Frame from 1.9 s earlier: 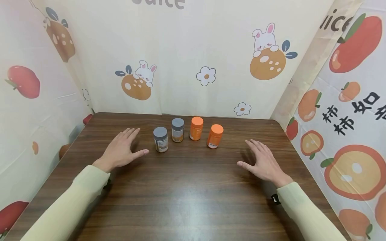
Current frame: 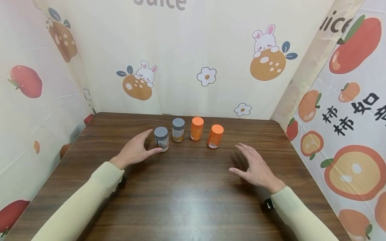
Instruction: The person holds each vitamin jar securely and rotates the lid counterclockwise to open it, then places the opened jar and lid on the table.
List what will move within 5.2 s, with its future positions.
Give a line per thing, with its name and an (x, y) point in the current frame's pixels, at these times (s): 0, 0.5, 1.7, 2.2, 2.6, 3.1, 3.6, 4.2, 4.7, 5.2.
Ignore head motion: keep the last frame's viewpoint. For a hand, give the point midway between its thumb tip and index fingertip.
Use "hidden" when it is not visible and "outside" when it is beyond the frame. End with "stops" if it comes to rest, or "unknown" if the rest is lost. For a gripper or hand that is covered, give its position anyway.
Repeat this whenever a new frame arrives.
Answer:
gray vitamin jar with white and amber label: (162, 143) (162, 143) (162, 143) (163, 144) (165, 146) (167, 147) (167, 149) (169, 150) (171, 153) (174, 155)
gray jar lid: (161, 133) (161, 133) (161, 133) (162, 134) (165, 136) (167, 137) (168, 139) (171, 142) (175, 145) (178, 149)
left hand: (155, 140) (159, 140) (164, 142) (165, 143) (168, 145) (169, 147) (170, 150) (172, 153) (174, 156) (177, 160)

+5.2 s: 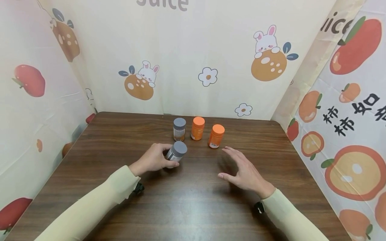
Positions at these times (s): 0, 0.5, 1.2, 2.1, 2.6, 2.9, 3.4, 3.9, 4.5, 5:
gray vitamin jar with white and amber label: (175, 155) (177, 157) (180, 161) (184, 164) (186, 167) (187, 167) (189, 169) stops
gray jar lid: (180, 148) (183, 152) (187, 156) (191, 159) (194, 162) (195, 163) (197, 165) (198, 167) stops
left hand: (178, 159) (180, 163) (183, 167) (187, 170) (188, 173) (190, 174) (191, 177) stops
right hand: (221, 163) (219, 165) (215, 166) (210, 165) (207, 165) (205, 166) (202, 166) (200, 167) (198, 168) (197, 170)

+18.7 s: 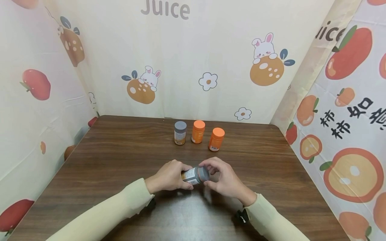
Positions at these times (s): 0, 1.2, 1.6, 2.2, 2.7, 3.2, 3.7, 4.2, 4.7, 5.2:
gray jar lid: (203, 174) (203, 172) (203, 173) (205, 172) (206, 171) (209, 169) (212, 168) (218, 167) (226, 165) (234, 163)
right hand: (202, 176) (202, 175) (202, 174) (203, 174) (204, 174) (207, 172) (211, 170) (216, 169) (224, 167) (233, 164)

